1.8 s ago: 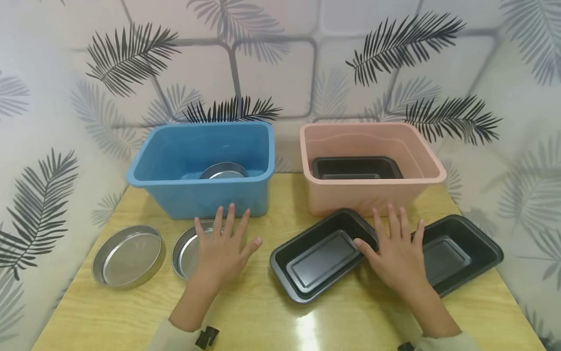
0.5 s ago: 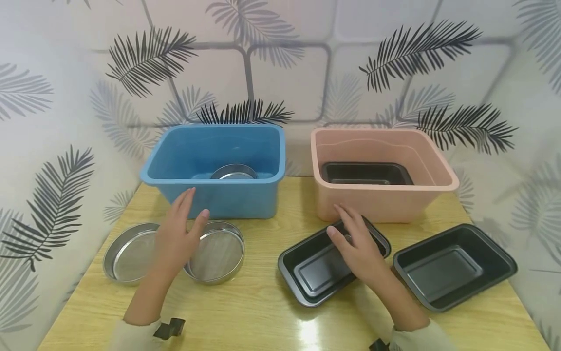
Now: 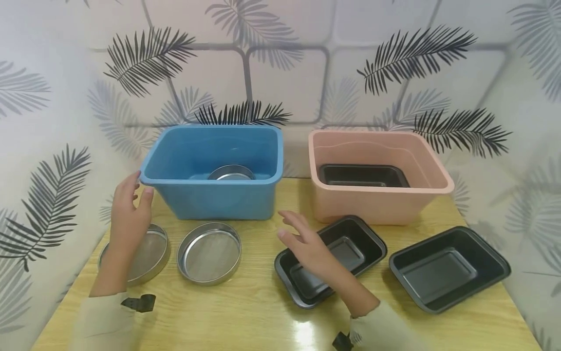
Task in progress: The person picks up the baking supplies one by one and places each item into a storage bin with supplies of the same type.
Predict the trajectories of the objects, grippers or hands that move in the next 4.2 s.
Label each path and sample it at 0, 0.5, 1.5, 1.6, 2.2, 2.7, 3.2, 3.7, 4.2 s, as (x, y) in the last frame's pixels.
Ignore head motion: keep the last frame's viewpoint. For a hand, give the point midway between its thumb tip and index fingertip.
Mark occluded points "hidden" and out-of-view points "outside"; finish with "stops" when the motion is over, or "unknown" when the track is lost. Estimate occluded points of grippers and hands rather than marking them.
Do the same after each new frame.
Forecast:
round metal sieve: (209, 253) (209, 253) (209, 254) (209, 254) (206, 255) (203, 252) (205, 232) (209, 204) (216, 169)
left hand: (159, 178) (152, 167) (158, 161) stops
right hand: (279, 216) (246, 225) (237, 235) (237, 235) (234, 237) (234, 234) (239, 219) (243, 195) (248, 164)

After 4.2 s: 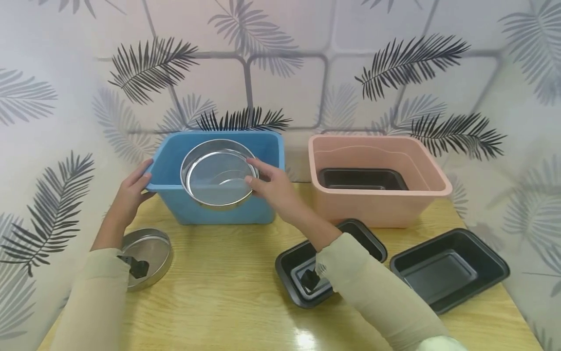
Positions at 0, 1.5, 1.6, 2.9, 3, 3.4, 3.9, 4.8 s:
round metal sieve: (219, 174) (216, 162) (216, 163) (229, 174) stops
right hand: (250, 168) (237, 152) (236, 154) (239, 167) (239, 166) (235, 159) (220, 149) (175, 210)

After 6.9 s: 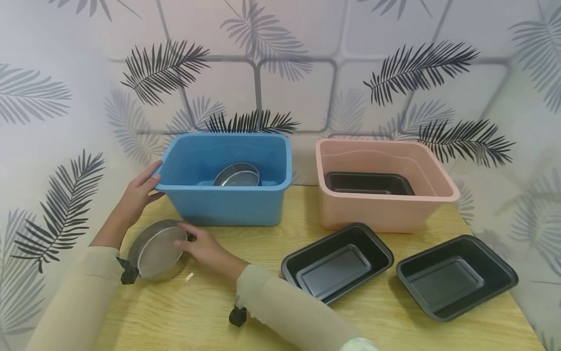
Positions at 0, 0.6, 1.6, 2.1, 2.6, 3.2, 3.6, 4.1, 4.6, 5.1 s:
round metal sieve: (159, 250) (169, 249) (194, 244) (204, 224) (213, 190) (236, 153) (239, 148) (232, 161) (227, 169) (232, 171)
right hand: (185, 228) (195, 226) (222, 219) (234, 199) (244, 171) (261, 139) (261, 134) (249, 145) (240, 154) (241, 161)

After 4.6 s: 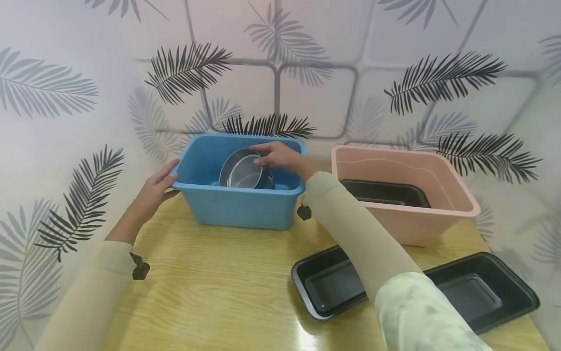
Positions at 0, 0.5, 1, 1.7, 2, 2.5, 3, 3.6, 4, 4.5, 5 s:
black loaf pan: (339, 279) (339, 279) (339, 279) (339, 279) (339, 279) (339, 279) (339, 279) (339, 279) (339, 279) (360, 275) (362, 275)
right hand: (256, 157) (255, 163) (261, 157) (294, 153) (320, 154) (368, 159) (414, 162) (451, 176) stops

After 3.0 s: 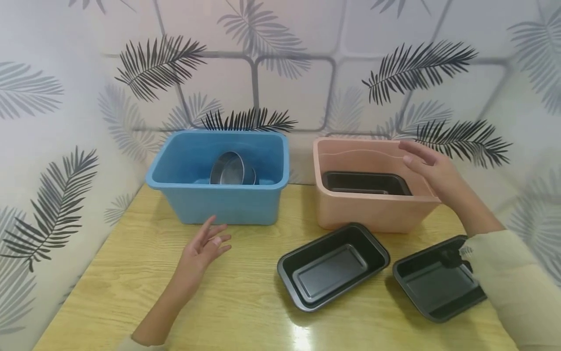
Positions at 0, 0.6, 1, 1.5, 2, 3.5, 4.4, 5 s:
black loaf pan: (333, 267) (333, 267) (333, 267) (334, 267) (335, 267) (340, 242) (357, 193) (372, 169)
left hand: (225, 223) (274, 248) (284, 254) (291, 257) (293, 259) (286, 229) (299, 183) (319, 156)
right hand: (393, 153) (429, 164) (428, 168) stops

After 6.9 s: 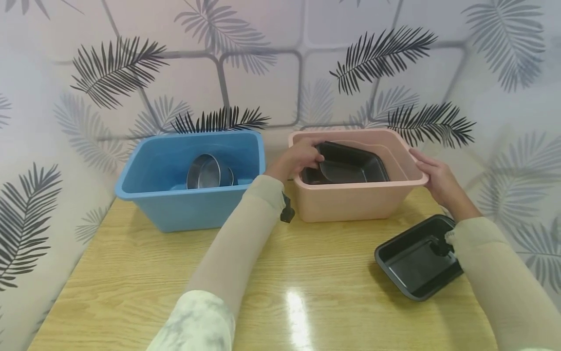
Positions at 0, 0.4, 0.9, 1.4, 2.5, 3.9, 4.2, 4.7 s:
left hand: (323, 152) (322, 150) (323, 146) (334, 147) (357, 200) (385, 245) (386, 246) (384, 249)

